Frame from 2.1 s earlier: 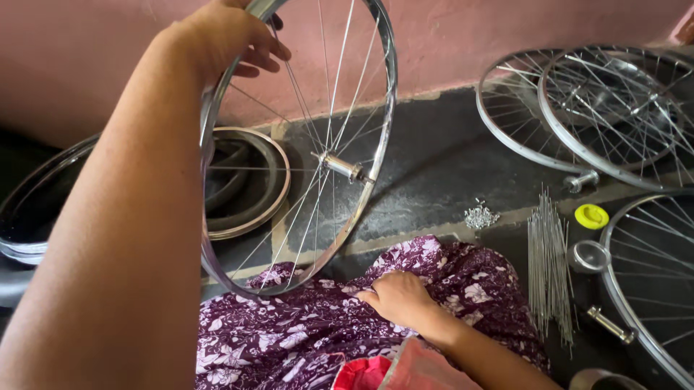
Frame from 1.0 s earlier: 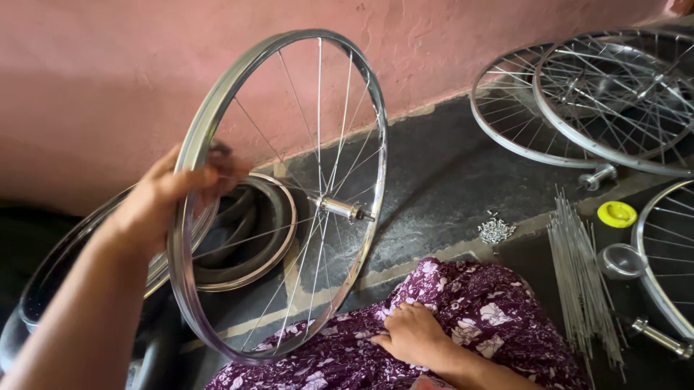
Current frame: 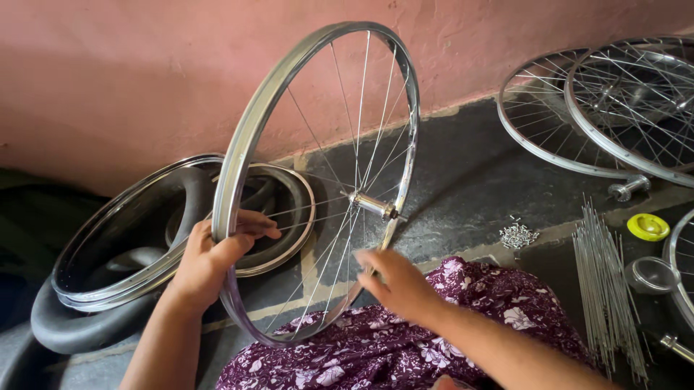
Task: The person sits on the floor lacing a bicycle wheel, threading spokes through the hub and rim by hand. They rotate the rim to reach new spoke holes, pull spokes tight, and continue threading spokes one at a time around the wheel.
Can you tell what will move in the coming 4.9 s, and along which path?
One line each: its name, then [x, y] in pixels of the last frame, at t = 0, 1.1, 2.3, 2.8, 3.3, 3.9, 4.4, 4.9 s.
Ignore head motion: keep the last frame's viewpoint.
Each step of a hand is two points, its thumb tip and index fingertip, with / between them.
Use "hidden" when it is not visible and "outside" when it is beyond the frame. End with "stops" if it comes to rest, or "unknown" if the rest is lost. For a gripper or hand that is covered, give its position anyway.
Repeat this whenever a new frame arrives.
partly laced bicycle wheel: [327, 186] [342, 173] [361, 183] [315, 210] [340, 203] [339, 191] stops
thin metal spoke: hidden hidden hidden hidden [333, 125] [359, 131] [342, 118] [347, 113]
left hand: [244, 243]/[265, 223] [278, 218]/[268, 180] [260, 74]/[273, 74] [247, 98]/[268, 92] [297, 84]/[324, 75] [299, 130]/[306, 60] [297, 153]/[281, 72] [307, 148]/[306, 87]
right hand: [360, 280]/[359, 260] [276, 230]/[284, 183] [462, 258]/[464, 241] [394, 312]/[387, 303] [341, 163]/[339, 152] [375, 154]/[369, 150] [365, 160]/[359, 151] [368, 159]/[361, 149]

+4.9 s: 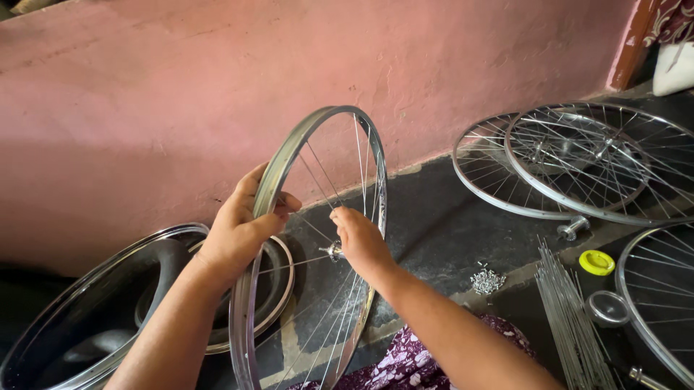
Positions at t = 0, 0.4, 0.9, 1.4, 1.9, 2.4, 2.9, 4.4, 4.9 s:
partly laced bicycle wheel: [312, 253] [314, 253] [314, 256] [308, 259] [318, 259] [312, 256] [312, 263] [288, 270] [288, 273]
thin metal spoke: [317, 182] [319, 186] [338, 184] [308, 178] [331, 195] [315, 220] [295, 241] [261, 301] hidden
left hand: [279, 219]/[276, 165] [262, 228]/[266, 167] [258, 231]/[262, 170] [254, 236]/[258, 174] [264, 254]/[268, 190] [249, 308]/[251, 269] [267, 263]/[255, 231] outside/[231, 303] outside/[248, 307]
right hand: [339, 223]/[333, 214] [327, 209]/[324, 212] [337, 192]/[336, 160] [324, 204]/[308, 173] [334, 206]/[342, 209] [325, 214]/[324, 208] [310, 246]/[304, 246] [513, 318]/[514, 319] [484, 316]/[489, 325]

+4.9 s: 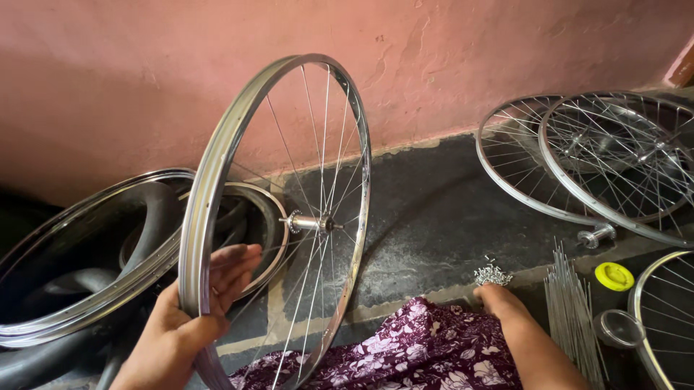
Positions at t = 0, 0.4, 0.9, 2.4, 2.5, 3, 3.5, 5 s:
partly laced bicycle wheel: [286, 224] [291, 225] [338, 214] [350, 215] stops
left hand: [220, 332]/[242, 253] [242, 326]/[263, 248] [377, 289]/[368, 249] [379, 240]/[382, 244] [378, 241]/[380, 243] [371, 237]/[382, 230] [372, 234]/[382, 232] [372, 261]/[381, 241]
right hand: [472, 293]/[475, 302] [476, 280]/[479, 284] [409, 367]/[403, 366] [464, 316]/[456, 308] [459, 290]/[453, 277] [378, 244]/[375, 230] [379, 247]/[370, 231] [398, 284]/[383, 258]

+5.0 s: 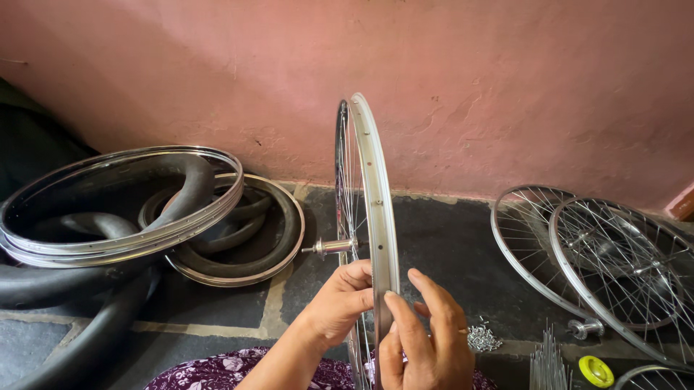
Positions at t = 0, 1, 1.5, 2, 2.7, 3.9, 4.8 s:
partly laced bicycle wheel: [367, 245] [363, 246] [366, 246] [362, 245] [363, 246] [360, 245] [372, 230]
left hand: [376, 294]/[387, 278] [379, 290]/[388, 285] [381, 290]/[391, 283] [378, 292]/[389, 292] [376, 293]/[387, 302] [371, 293]/[383, 289] [347, 199]/[332, 165]
right hand: [398, 324]/[393, 293] [369, 370]/[395, 336] [371, 373]/[385, 342] [366, 372]/[381, 341] [366, 377]/[380, 347] [361, 376]/[376, 348] [431, 318]/[444, 284]

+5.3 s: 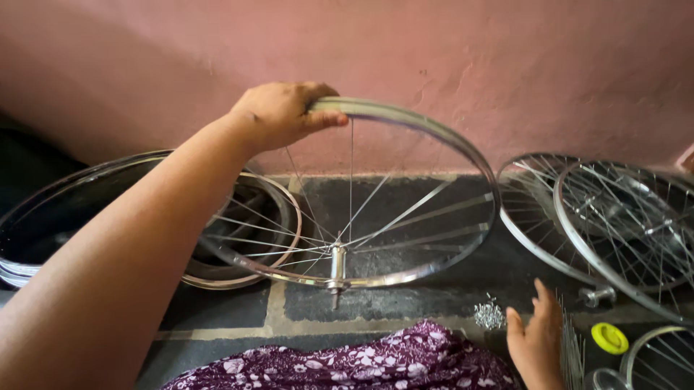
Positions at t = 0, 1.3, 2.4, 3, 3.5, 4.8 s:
partly laced bicycle wheel: [347, 206] [289, 215] [343, 239] [308, 248] [274, 254] [240, 251]
thin metal spoke: hidden hidden [452, 267] [396, 292] [370, 301] [218, 298]
left hand: [348, 120]/[333, 89] [263, 149]/[249, 129] [298, 227]/[312, 133] [258, 279]/[244, 172] [283, 314]/[287, 301] [97, 296]/[102, 293]
right hand: [512, 314]/[541, 285] outside [423, 274]/[423, 271] [363, 293]/[367, 287] [348, 306]/[354, 298] [352, 298]/[355, 282]

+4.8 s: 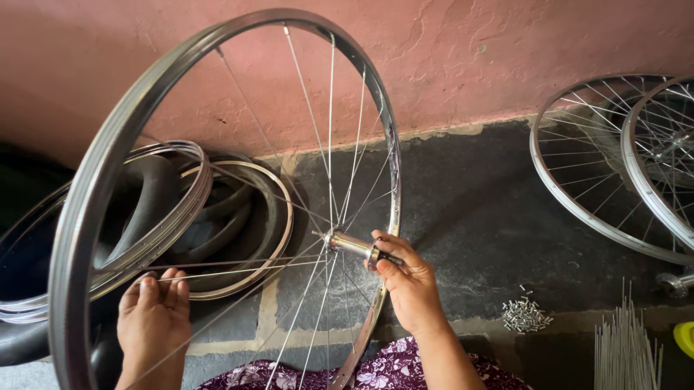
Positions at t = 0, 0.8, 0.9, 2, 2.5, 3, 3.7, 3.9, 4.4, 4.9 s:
partly laced bicycle wheel: [260, 227] [254, 224] [254, 224] [249, 222] [248, 223] [251, 224] [282, 218] [294, 217] [310, 204] [328, 196]
thin metal spoke: [255, 270] [284, 270] [284, 271] [274, 270] [286, 272] [293, 267] [315, 258] [321, 253] [342, 226] [442, 238]
left hand: [147, 279]/[151, 276] [203, 276]/[208, 272] [203, 275]/[209, 271] [196, 271]/[202, 268] [218, 273]/[223, 271] [203, 263]/[206, 258] [128, 180]/[98, 123] [185, 108]/outside [309, 54]/[297, 17] [345, 23]/[317, 26]
right hand: [381, 263]/[382, 247] [386, 260]/[385, 244] [386, 261]/[384, 244] [383, 261]/[382, 245] [389, 261]/[384, 245] [391, 264]/[386, 246] [396, 260]/[392, 242] [402, 258]/[397, 240] [411, 246]/[416, 231] [511, 248]/[513, 250]

